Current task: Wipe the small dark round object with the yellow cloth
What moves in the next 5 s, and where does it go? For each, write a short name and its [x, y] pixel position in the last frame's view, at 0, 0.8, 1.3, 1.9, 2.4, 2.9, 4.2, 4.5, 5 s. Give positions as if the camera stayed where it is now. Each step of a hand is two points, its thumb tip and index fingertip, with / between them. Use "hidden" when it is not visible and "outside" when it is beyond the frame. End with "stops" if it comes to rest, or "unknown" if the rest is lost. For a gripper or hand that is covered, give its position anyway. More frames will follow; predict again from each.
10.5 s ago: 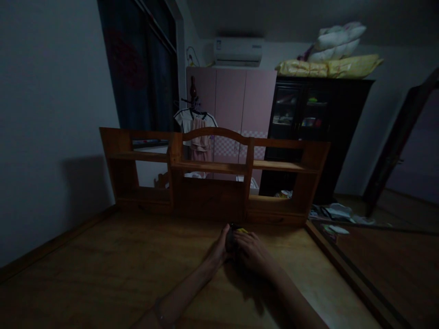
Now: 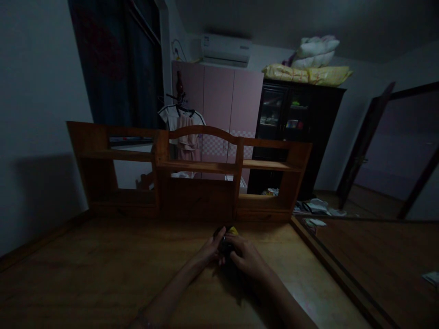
right hand: [235, 256]/[222, 240] [236, 247]/[229, 249] [239, 242]/[228, 245] [229, 249]/[228, 248] [229, 255]/[227, 249] [230, 257]/[227, 244] [234, 252]/[225, 253] [231, 252]/[224, 251] [231, 254]/[224, 247]

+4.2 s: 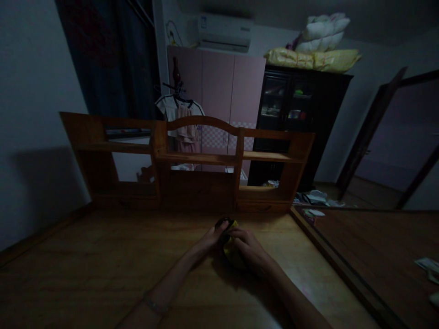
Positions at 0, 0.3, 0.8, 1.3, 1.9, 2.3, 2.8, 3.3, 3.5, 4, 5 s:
right hand: [235, 240]/[225, 241] [231, 240]/[225, 240] [231, 243]/[224, 236] [230, 242]/[226, 240] [231, 244]/[226, 238] [229, 241]/[225, 238] [229, 245]/[225, 237] [230, 243]/[226, 240] [231, 239]/[227, 236] [234, 230]/[229, 232] [227, 240]/[226, 234]

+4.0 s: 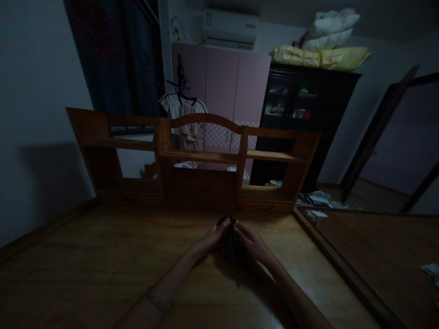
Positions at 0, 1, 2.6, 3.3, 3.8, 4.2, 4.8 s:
left hand: [228, 220]/[235, 230] [229, 220]/[236, 227] [229, 220]/[235, 228] [221, 215]/[234, 221] [234, 232]/[226, 209] [239, 237]/[230, 209] [234, 227]/[227, 209]
right hand: [236, 229]/[231, 230] [229, 239]/[228, 233] [237, 229]/[232, 239] [230, 234]/[230, 235] [237, 228]/[235, 226] [239, 226]/[236, 223] [241, 224]/[238, 224]

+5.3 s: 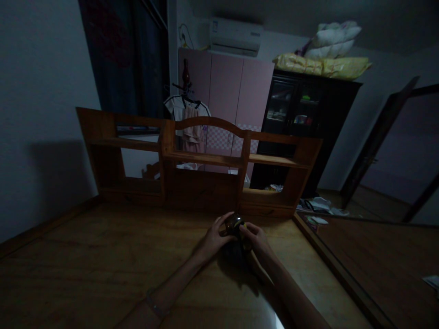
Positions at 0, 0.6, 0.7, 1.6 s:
left hand: [236, 238]/[233, 213] [231, 234]/[242, 220] [231, 233]/[243, 222] [229, 247]/[236, 216]

